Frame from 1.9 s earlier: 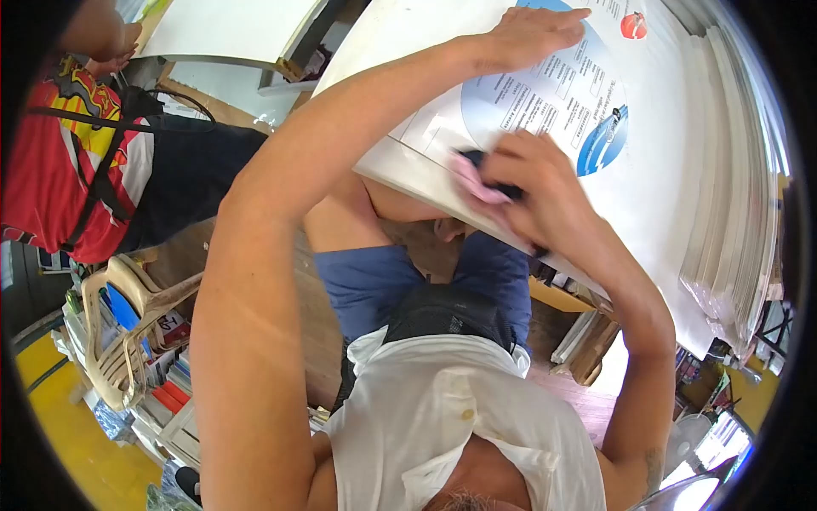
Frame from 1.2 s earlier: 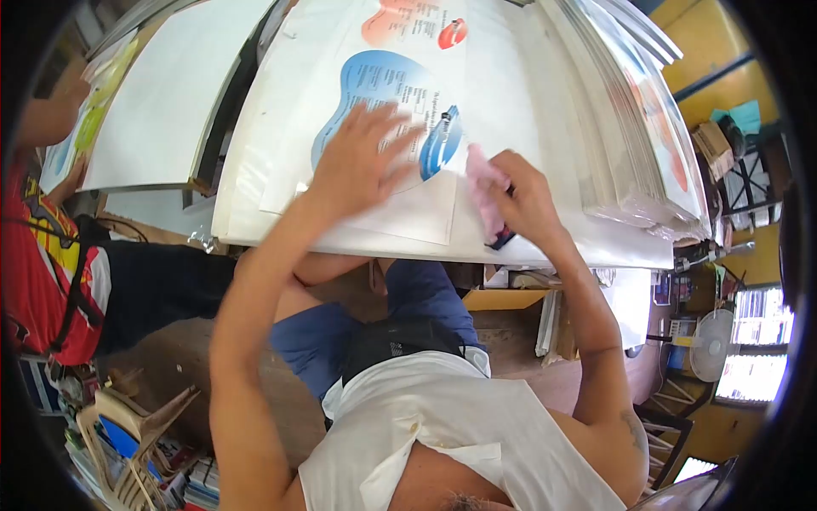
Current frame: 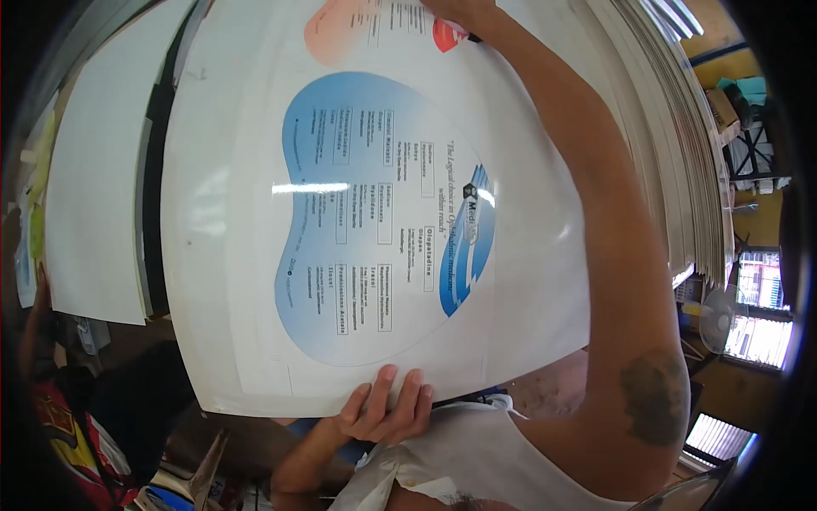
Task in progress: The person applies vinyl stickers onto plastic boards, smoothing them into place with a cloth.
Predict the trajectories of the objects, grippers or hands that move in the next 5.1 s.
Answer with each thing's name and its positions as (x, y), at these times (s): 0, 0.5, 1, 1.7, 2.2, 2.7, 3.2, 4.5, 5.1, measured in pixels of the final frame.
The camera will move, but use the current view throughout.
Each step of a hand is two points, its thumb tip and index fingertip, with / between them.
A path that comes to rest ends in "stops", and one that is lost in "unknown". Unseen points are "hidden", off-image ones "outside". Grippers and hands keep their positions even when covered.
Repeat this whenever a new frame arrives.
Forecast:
pink and navy cloth: (470, 34) (516, 193) (375, 375) (402, 316) (421, 272) (299, 387) (315, 28) (316, 372) (287, 405)
left hand: (420, 397)/(418, 390) (418, 392)/(419, 390) (381, 400)/(383, 394) unknown
right hand: outside (405, 174)/(427, 177) (340, 387)/(371, 373) unknown

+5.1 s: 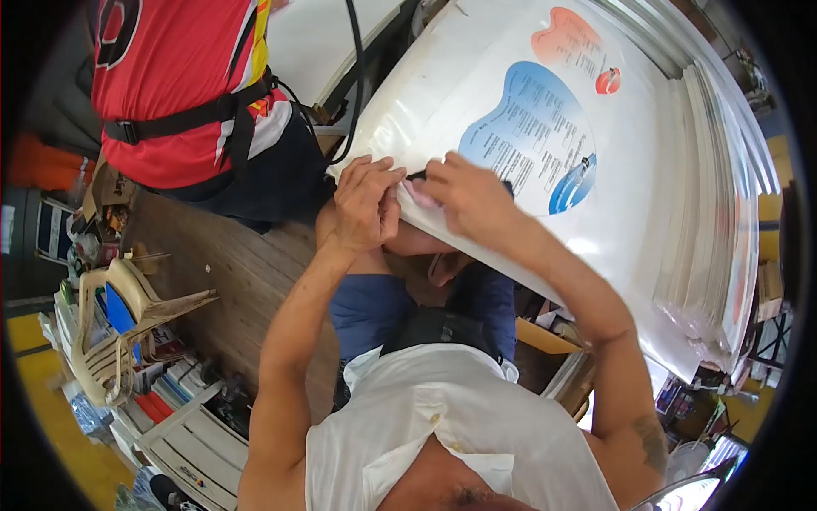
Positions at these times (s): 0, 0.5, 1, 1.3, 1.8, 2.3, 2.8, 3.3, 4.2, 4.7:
white board with blue and orange printed sticker: (551, 77) (551, 77) (551, 77) (551, 77) (545, 121) (517, 155) (506, 154) (515, 146) (505, 156) (508, 164)
pink and navy cloth: (431, 189) (414, 227) (644, 175) (725, 289) (684, 233) (530, 185) (596, 109) (630, 97) (576, 66) (502, 118)
left hand: (386, 188)/(399, 173) (405, 231)/(400, 196) (457, 271)/(463, 265) (501, 195)/(517, 171) (527, 246)/(554, 200) (513, 166)/(521, 136) (505, 185)/(512, 130) (509, 196)/(516, 135) (480, 166)/(492, 139) (480, 165)/(492, 139)
right hand: (440, 197)/(428, 189) (431, 232)/(430, 215) (686, 216)/(688, 208) (748, 300)/(750, 290) (691, 220)/(693, 217) (515, 206)/(535, 174) (601, 108)/(607, 101) (621, 83)/(636, 88) (570, 63)/(568, 51) (505, 126)/(504, 116)

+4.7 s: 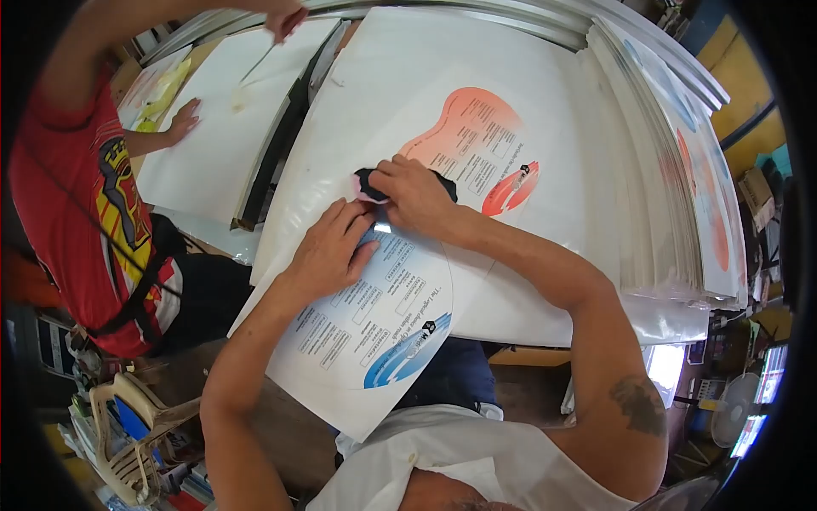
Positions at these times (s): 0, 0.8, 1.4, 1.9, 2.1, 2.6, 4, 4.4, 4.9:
pink and navy cloth: (383, 187) (450, 98) (495, 86) (555, 121) (557, 132) (529, 152) (579, 149) (567, 147) (575, 144)
left hand: (370, 243)/(373, 214) (377, 243)/(376, 214) (446, 209)/(458, 170) (447, 207)/(457, 169) (447, 208)/(455, 169) (447, 207)/(456, 170) (519, 203)/(525, 170) (519, 204)/(528, 169) (530, 140)/(526, 122)
right hand: (388, 193)/(384, 184) (439, 108)/(436, 100) (463, 68)/(466, 58) (543, 104)/(546, 96) (552, 122)/(557, 111) (522, 145)/(521, 126) (568, 141)/(560, 137) (558, 138)/(554, 134) (559, 133)/(554, 127)

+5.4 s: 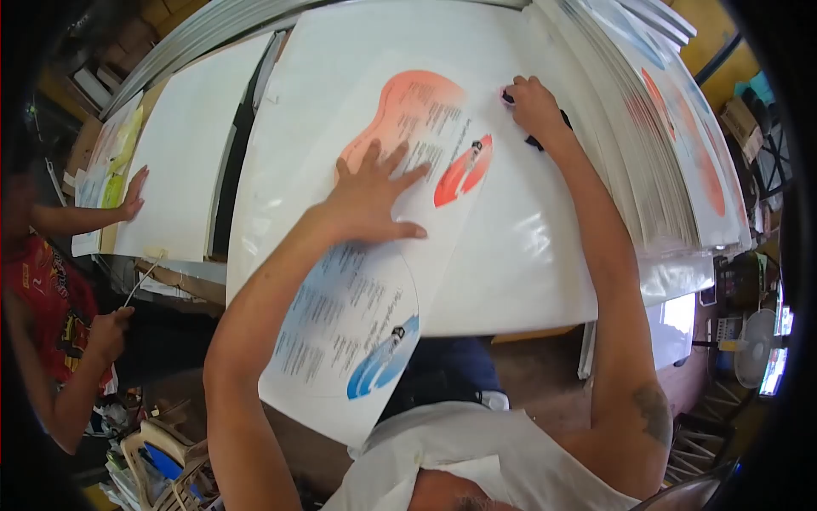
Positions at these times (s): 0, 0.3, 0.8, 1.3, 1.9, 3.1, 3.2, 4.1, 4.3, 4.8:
white board with blue and orange printed sticker: (377, 217) (382, 217) (387, 211) (386, 209) (364, 234) (365, 206) (362, 217) (393, 185) (393, 185) (406, 207)
pink and navy cloth: (529, 115) (470, 69) (485, 85) (501, 210) (515, 255) (494, 164) (514, 161) (390, 160) (359, 162) (411, 225)
left hand: (417, 240)/(424, 172) (418, 237)/(424, 168) (416, 234)/(424, 166) (416, 234)/(415, 163) (232, 399)/(231, 383) (263, 369)/(259, 346) (263, 382)/(256, 358) unknown
right hand: (516, 102)/(511, 97) (441, 66)/(442, 64) (468, 75)/(463, 69) (472, 194)/(468, 187) (519, 222)/(515, 214) (505, 157)/(519, 150) (519, 147)/(534, 141) unknown

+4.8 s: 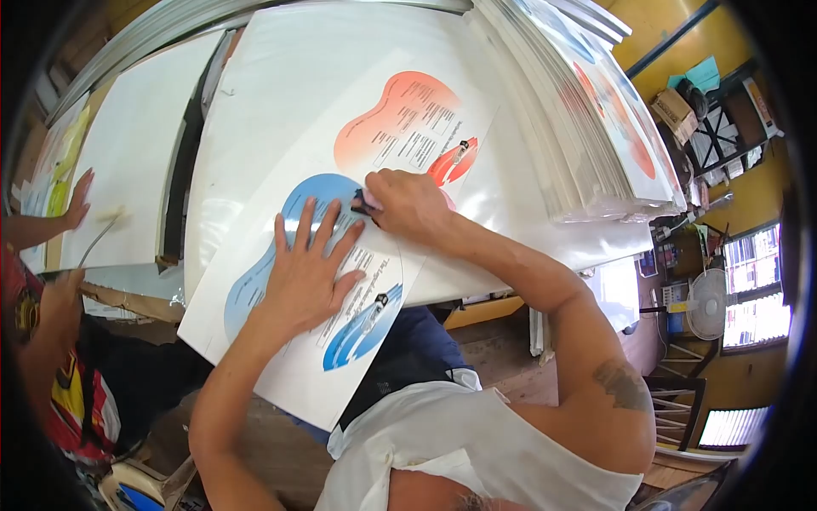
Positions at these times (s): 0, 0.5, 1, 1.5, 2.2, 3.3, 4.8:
white board with blue and orange printed sticker: (364, 189) (360, 185) (354, 182) (353, 194) (355, 182) (345, 176) (336, 134)
pink and navy cloth: (373, 202) (470, 83) (403, 117) (339, 183) (450, 68) (405, 69) (287, 152)
left hand: (359, 273)/(355, 228) (356, 275)/(354, 226) (357, 274)/(356, 224) (355, 273)/(355, 224) (357, 272)/(355, 224) (243, 362)/(238, 349) (329, 298)/(345, 303)
right hand: (377, 196)/(383, 187) (463, 78)/(475, 82) (399, 113)/(409, 114) (311, 175)/(318, 166) (446, 69)/(455, 71) (399, 67)/(413, 67) (278, 173)/(295, 168)

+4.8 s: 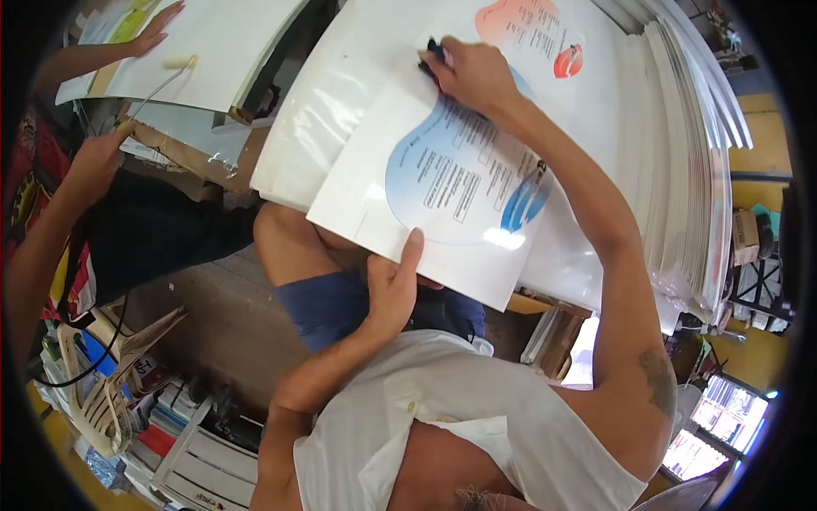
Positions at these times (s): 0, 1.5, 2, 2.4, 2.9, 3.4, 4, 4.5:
white board with blue and orange printed sticker: (500, 70) (495, 66) (517, 68) (499, 77) (511, 77) (533, 110) (500, 194) (339, 170)
pink and navy cloth: (438, 59) (476, 124) (490, 135) (572, 17) (575, 29) (479, 258) (508, 365) (512, 302)
left hand: (421, 234)/(431, 245) (415, 249)/(420, 262) (409, 249)/(426, 259) (390, 253)/(392, 243) (396, 252)/(371, 223) (413, 240)/(424, 240) (348, 336)/(348, 297) (204, 396)/(180, 364)
right hand: (418, 74)/(438, 79) (465, 115)/(486, 129) (486, 131)/(503, 138) (574, 20)/(575, 24) (574, 32)/(578, 36) (472, 262)/(483, 259) (496, 352)/(505, 342) (500, 300)/(514, 293)

